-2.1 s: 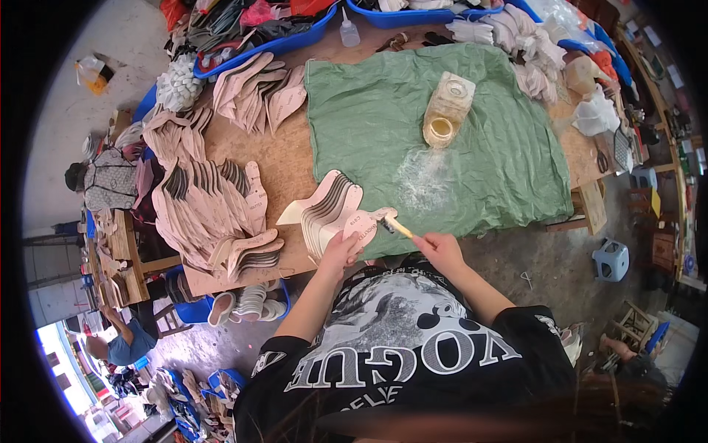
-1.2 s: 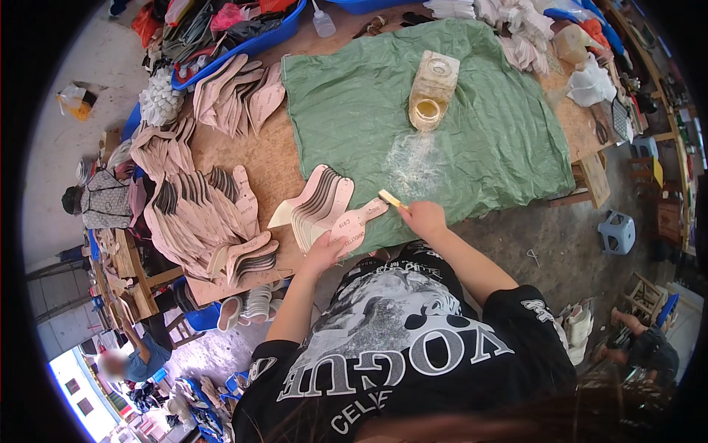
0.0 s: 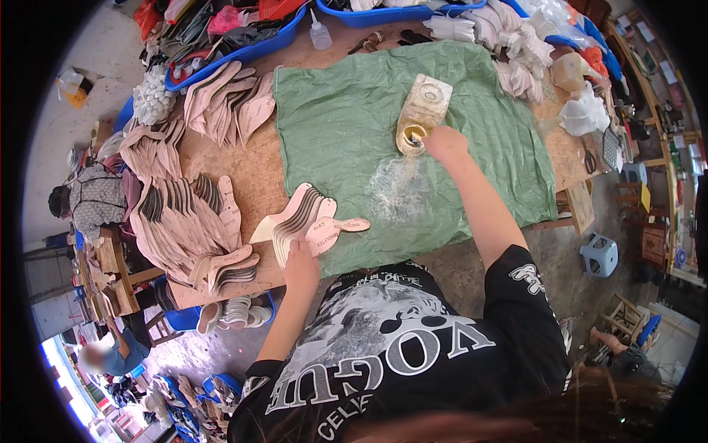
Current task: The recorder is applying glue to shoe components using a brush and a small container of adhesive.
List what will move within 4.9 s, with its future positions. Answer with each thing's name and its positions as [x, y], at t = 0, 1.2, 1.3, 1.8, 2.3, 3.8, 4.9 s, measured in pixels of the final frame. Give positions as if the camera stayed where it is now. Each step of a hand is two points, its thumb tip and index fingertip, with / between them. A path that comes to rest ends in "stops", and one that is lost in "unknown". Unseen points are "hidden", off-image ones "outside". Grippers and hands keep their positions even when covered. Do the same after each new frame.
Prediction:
yellow-handled glue brush: [420, 138] [355, 252] [366, 245] [377, 232] [354, 234] [347, 220] [277, 207]
pink insole with cream toe: [331, 231] [336, 235] [336, 236] [338, 237] [337, 241] [315, 202] [257, 207]
left hand: [316, 255]/[299, 234] [316, 251]/[322, 240] [315, 252]/[321, 242] [313, 253]/[320, 242] [312, 255]/[317, 247] [286, 256]/[290, 240] [230, 284]/[235, 269]
right hand: [426, 139]/[437, 142] [364, 263]/[379, 270] [374, 256]/[389, 261] [384, 241]/[398, 253] [365, 241]/[382, 243] [366, 238]/[390, 246] [291, 228]/[316, 225]

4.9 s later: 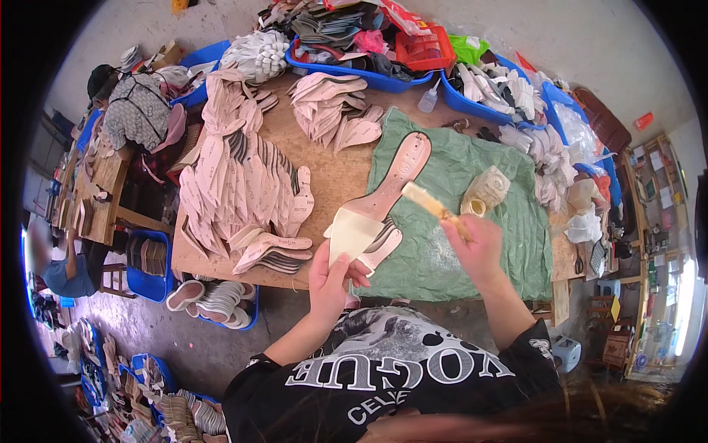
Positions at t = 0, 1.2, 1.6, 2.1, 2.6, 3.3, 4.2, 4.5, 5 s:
yellow-handled glue brush: [433, 207] [372, 207] [374, 189] [410, 212] [457, 214] [480, 209] [476, 221] [434, 272] [423, 274]
pink insole with cream toe: [376, 204] [365, 200] [322, 213] [271, 240] stops
pink insole with cream toe: [352, 227] [352, 227] [352, 227] [352, 227] [350, 229] [375, 232] [406, 259] stops
left hand: [342, 255]/[351, 244] [338, 243]/[344, 228] [294, 253]/[291, 234] [255, 274]/[242, 256] [331, 246]/[330, 246] [350, 244]/[348, 254] [398, 261]/[393, 263] [396, 261]/[390, 266] [391, 260]/[385, 264]
right hand: [442, 226]/[457, 231] [388, 218]/[405, 223] [391, 207]/[395, 223] [423, 227]/[426, 243] [469, 229]/[470, 247] [483, 215]/[488, 218] [481, 230]/[485, 242] [444, 286]/[449, 298] [426, 288]/[431, 300]

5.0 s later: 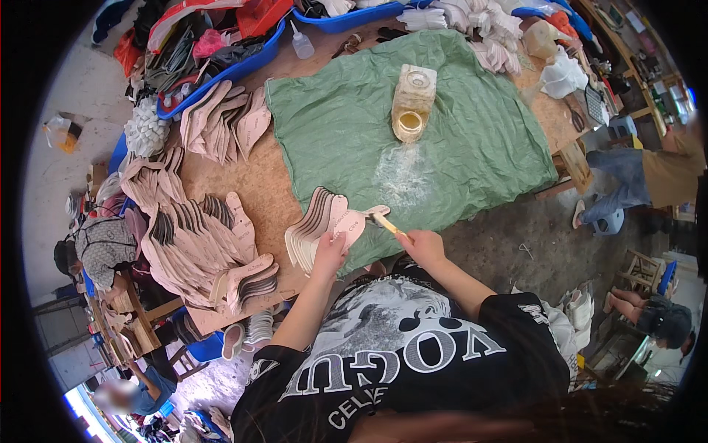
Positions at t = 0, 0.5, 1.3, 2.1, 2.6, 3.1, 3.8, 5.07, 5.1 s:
yellow-handled glue brush: [388, 225] [379, 215] [422, 130] [415, 137] [374, 240] [399, 207] [354, 232] [392, 166] [392, 166]
pink insole with cream toe: [355, 223] [358, 231] [352, 222] [360, 226] [356, 226] [359, 227] [362, 229] [241, 273] [241, 273]
left hand: [343, 232]/[342, 238] [345, 243]/[343, 241] [348, 249]/[325, 230] [342, 240]/[344, 240] [337, 236]/[343, 236] [336, 241]/[341, 244] [342, 243]/[347, 245] [242, 310]/[221, 296] [246, 307]/[223, 294]
right hand: [397, 238]/[412, 245] [391, 221]/[406, 229] [431, 137]/[446, 146] [425, 143]/[439, 149] [387, 249]/[403, 255] [407, 213]/[422, 219] [368, 238]/[381, 247] [412, 176]/[421, 194] [410, 177]/[419, 195]

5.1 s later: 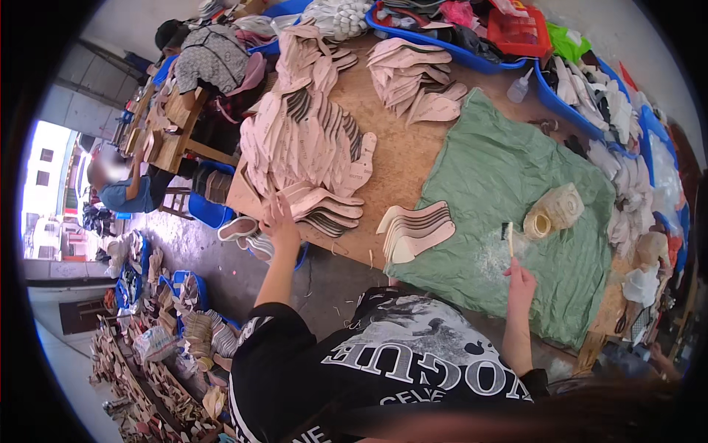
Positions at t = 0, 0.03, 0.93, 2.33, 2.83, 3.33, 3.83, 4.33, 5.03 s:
yellow-handled glue brush: [511, 243] [512, 243] [541, 227] [464, 278] [468, 277] [463, 263] [495, 267] [541, 229] [502, 248]
pink insole with cream toe: [412, 212] [412, 212] [412, 199] [450, 252] [449, 250] [443, 255] [451, 259] [452, 243] [451, 252]
left hand: [293, 221]/[289, 195] [299, 223]/[292, 195] [376, 201]/[374, 203] [442, 251]/[440, 251] [434, 248]/[433, 248] [425, 257]/[421, 252] [431, 264]/[421, 253] [420, 248]/[424, 226] [432, 250]/[432, 238]
right hand: [517, 263]/[509, 279] [516, 262]/[507, 278] [544, 232]/[551, 241] [472, 294]/[473, 309] [468, 291]/[466, 306] [467, 278]/[467, 293] [500, 279]/[500, 294] [545, 230]/[551, 239] [507, 261]/[509, 280]

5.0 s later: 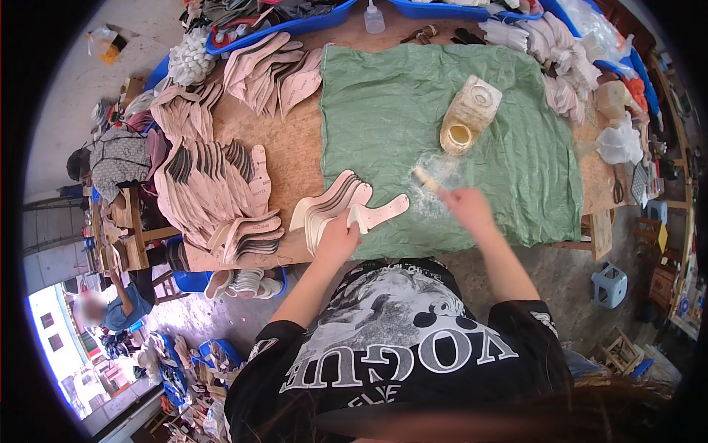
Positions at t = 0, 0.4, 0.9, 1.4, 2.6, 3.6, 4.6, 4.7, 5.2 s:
yellow-handled glue brush: [429, 183] [392, 232] [412, 220] [393, 216] [364, 223] [400, 210] [475, 109] [471, 120] [370, 153]
pink insole with cream toe: [375, 216] [375, 214] [375, 217] [376, 225] [378, 224] [379, 171] [377, 186] [366, 184] [320, 196]
left hand: [354, 224]/[352, 211] [351, 220]/[357, 216] [350, 221]/[355, 211] [350, 230]/[356, 229] [356, 238]/[357, 236] [334, 240]/[337, 215] [323, 240]/[325, 223] [319, 239]/[323, 222] [281, 244]/[285, 228]
right hand: [440, 194]/[456, 210] [400, 244]/[414, 254] [418, 232]/[429, 246] [403, 227]/[418, 232] [378, 236]/[388, 251] [421, 237]/[438, 242] [483, 132]/[491, 142] [480, 147]/[488, 157] [385, 180]/[401, 189]

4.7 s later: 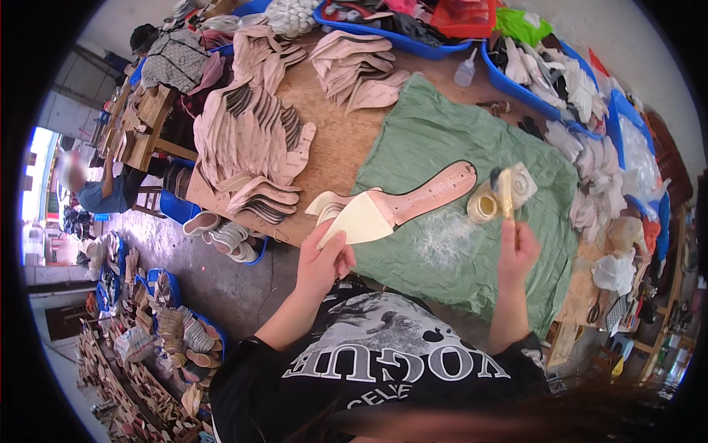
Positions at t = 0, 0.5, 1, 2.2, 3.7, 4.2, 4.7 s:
yellow-handled glue brush: [508, 199] [420, 185] [317, 194] [471, 227] [446, 241] [408, 260] [412, 261]
pink insole with cream toe: [397, 208] [353, 199] [310, 194] [265, 183] stops
pink insole with cream toe: hidden hidden hidden [343, 193] [387, 236] [383, 240] [380, 238]
left hand: [340, 234]/[348, 221] [302, 221]/[311, 209] [268, 217]/[276, 208] [327, 201]/[323, 191] [376, 238]/[369, 242] [372, 237]/[366, 242] [365, 238]/[359, 240]
right hand: [505, 223]/[506, 234] [422, 213]/[429, 227] [322, 208]/[338, 213] [468, 243]/[471, 261] [449, 257]/[452, 274] [408, 276]/[414, 290] [415, 277]/[416, 293]

